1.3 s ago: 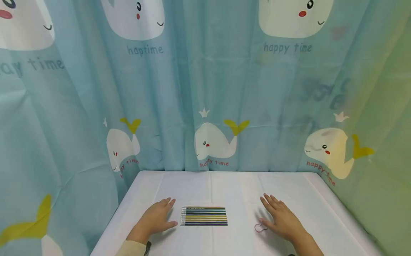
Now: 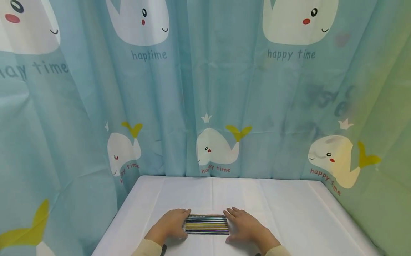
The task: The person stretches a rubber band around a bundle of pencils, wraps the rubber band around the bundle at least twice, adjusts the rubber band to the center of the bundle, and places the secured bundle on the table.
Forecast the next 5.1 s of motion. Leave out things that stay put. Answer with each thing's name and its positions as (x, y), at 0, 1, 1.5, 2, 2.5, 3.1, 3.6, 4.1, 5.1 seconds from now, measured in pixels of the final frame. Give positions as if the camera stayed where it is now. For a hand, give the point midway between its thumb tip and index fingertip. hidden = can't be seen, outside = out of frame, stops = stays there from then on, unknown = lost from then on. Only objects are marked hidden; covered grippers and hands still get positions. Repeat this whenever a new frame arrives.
bundle of colored pencils: (205, 225) (206, 227) (208, 231) (208, 232) (209, 230) (210, 224) (209, 218) (212, 209) (214, 196)
left hand: (188, 223) (193, 228) (195, 234) (196, 236) (197, 234) (199, 228) (199, 217) (201, 207) (207, 190)
right hand: (225, 226) (220, 230) (225, 235) (223, 237) (223, 235) (224, 230) (221, 221) (224, 209) (223, 191)

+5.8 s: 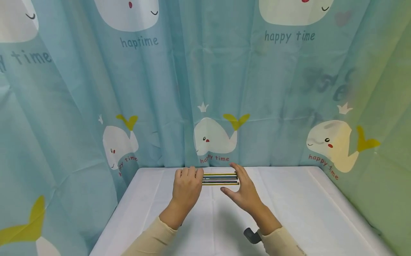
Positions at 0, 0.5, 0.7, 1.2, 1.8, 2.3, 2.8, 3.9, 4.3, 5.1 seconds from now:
bundle of colored pencils: (211, 179) (210, 176) (212, 177) (216, 178) (214, 177) (212, 178) (211, 176) (205, 172) (203, 172) (204, 175)
red rubber band: (265, 223) (265, 223) (265, 223) (265, 223) (265, 223) (265, 223) (265, 223) (263, 224) (260, 220) (244, 207)
left hand: (198, 176) (196, 174) (200, 174) (207, 175) (204, 173) (202, 174) (201, 172) (196, 167) (194, 169) (194, 172)
right hand: (225, 177) (233, 171) (236, 168) (241, 165) (237, 168) (227, 177) (235, 175) (266, 230) (260, 224) (248, 214)

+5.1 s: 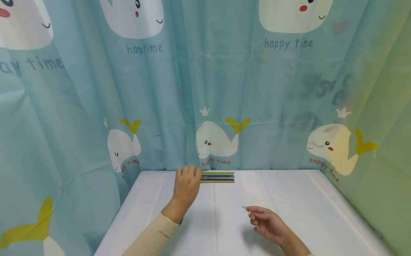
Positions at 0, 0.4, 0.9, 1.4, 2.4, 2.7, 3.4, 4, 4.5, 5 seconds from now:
bundle of colored pencils: (206, 176) (206, 178) (206, 179) (210, 182) (224, 185) (218, 178) (216, 176) (215, 185) (219, 194) (218, 186)
red rubber band: (246, 208) (240, 234) (245, 226) (250, 196) (228, 188) (220, 186) (222, 186) (236, 191) (241, 197) (235, 186)
left hand: (197, 174) (198, 173) (197, 174) (201, 177) (213, 178) (207, 174) (205, 175) (207, 178) (211, 186) (208, 181)
right hand: (250, 215) (245, 241) (241, 227) (244, 197) (218, 195) (215, 200) (223, 211) (237, 190) (241, 196) (240, 185)

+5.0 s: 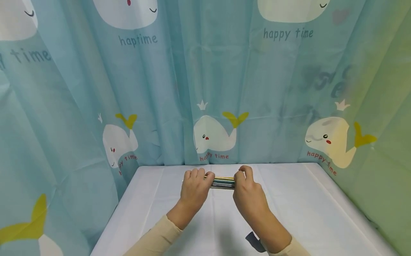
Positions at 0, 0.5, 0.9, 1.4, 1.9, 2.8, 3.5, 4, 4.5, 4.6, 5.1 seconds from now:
bundle of colored pencils: (216, 182) (211, 177) (210, 176) (214, 175) (212, 172) (217, 192) (215, 184) (214, 184) (217, 182) (217, 182) (210, 175)
red rubber band: (234, 183) (231, 174) (235, 176) (224, 179) (229, 175) (236, 194) (234, 183) (234, 182) (234, 180) (234, 181) (228, 173)
left hand: (206, 177) (200, 176) (200, 174) (205, 175) (202, 174) (207, 185) (203, 182) (201, 182) (205, 179) (205, 179) (199, 173)
right hand: (238, 181) (245, 185) (246, 187) (214, 208) (240, 188) (243, 187) (245, 175) (254, 185) (230, 206) (230, 205) (246, 194)

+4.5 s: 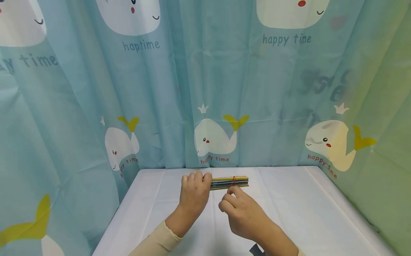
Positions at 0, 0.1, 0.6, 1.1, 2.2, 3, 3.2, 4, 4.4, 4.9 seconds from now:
bundle of colored pencils: (217, 183) (217, 184) (210, 177) (217, 182) (219, 186) (217, 182) (221, 186) (218, 181) stops
red rubber band: (234, 181) (234, 182) (228, 175) (235, 183) (235, 186) (232, 182) (237, 186) (232, 181) hidden hidden
left hand: (206, 180) (205, 181) (199, 174) (204, 177) (205, 182) (205, 178) (208, 180) (207, 176) (209, 177) (213, 175)
right hand: (230, 207) (231, 206) (245, 194) (236, 184) (238, 186) (240, 181) (240, 183) (242, 177) (236, 178) (229, 180)

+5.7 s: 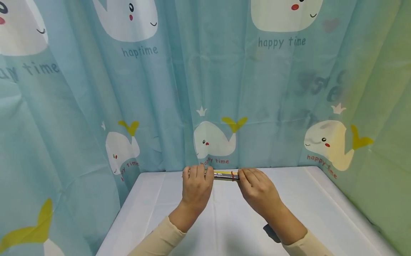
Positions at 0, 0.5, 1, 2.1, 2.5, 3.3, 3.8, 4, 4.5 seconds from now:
bundle of colored pencils: (218, 175) (220, 180) (216, 178) (217, 184) (218, 184) (224, 186) (226, 189) (226, 189) (220, 180)
red rubber band: (232, 176) (231, 177) (230, 179) (227, 185) (229, 186) (238, 186) (235, 184) (233, 183) (229, 180)
left hand: (207, 172) (214, 175) (209, 175) (209, 182) (210, 181) (208, 186) (218, 195) (214, 184) (206, 176)
right hand: (239, 174) (229, 178) (233, 176) (227, 187) (230, 187) (238, 186) (232, 189) (232, 189) (233, 180)

